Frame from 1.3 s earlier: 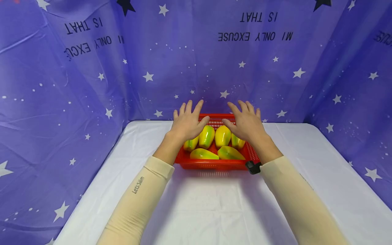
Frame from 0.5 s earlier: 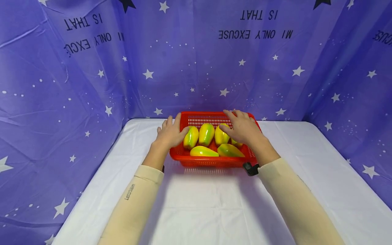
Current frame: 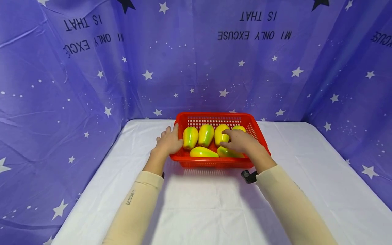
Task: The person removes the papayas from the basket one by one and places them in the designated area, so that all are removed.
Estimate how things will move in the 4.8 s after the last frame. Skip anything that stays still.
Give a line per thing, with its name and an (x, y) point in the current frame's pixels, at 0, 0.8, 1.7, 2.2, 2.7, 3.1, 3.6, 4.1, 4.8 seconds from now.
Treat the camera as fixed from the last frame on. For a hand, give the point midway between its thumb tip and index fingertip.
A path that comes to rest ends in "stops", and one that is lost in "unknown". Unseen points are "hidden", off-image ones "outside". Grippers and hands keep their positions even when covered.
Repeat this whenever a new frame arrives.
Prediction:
yellow-green papaya: (228, 152) (226, 150) (238, 142) (248, 132) (257, 128) (267, 128) (269, 130) (272, 133) (270, 140)
right hand: (221, 139) (222, 150) (231, 134) (244, 123) (256, 118) (267, 120) (269, 123) (273, 126) (269, 133)

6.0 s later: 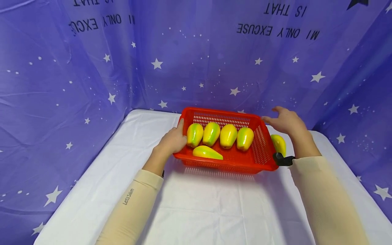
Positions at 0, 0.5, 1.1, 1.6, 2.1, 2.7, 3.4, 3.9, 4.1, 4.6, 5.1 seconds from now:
yellow-green papaya: (207, 153) (207, 153) (207, 153) (207, 153) (204, 152) (204, 152) (209, 148) (220, 142) (226, 138) (243, 131) (254, 127)
right hand: (268, 114) (237, 114) (206, 134) (199, 146) (199, 150) (200, 153) (203, 145) (214, 137) (220, 133) (239, 125) (250, 121)

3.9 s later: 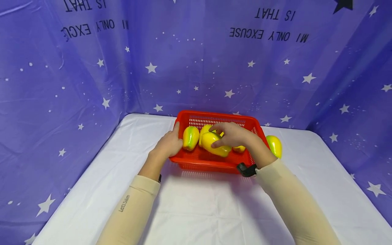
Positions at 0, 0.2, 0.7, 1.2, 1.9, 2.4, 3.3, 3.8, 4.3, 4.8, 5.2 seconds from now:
yellow-green papaya: (216, 144) (222, 140) (239, 132) (249, 129) (271, 124) (286, 129) (293, 142) (291, 145) (291, 147) (289, 147) (286, 145)
right hand: (210, 140) (216, 135) (234, 127) (245, 122) (270, 118) (288, 122) (295, 138) (294, 141) (293, 144) (292, 142) (295, 135)

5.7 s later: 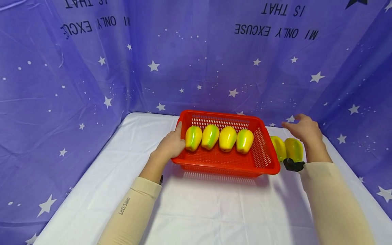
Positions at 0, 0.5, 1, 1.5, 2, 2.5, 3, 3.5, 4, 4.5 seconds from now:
right hand: (291, 120) (272, 109) (257, 110) (248, 117) (247, 121) (242, 129) (241, 133) (240, 135) stops

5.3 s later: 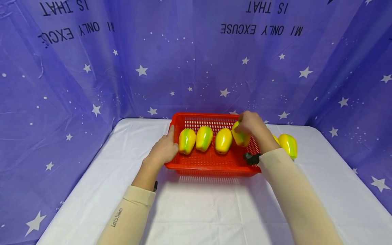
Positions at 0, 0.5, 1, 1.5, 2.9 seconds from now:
yellow-green papaya: (241, 134) (244, 127) (249, 123) (259, 121) (294, 130)
right hand: (237, 126) (241, 118) (247, 113) (257, 111) (296, 121)

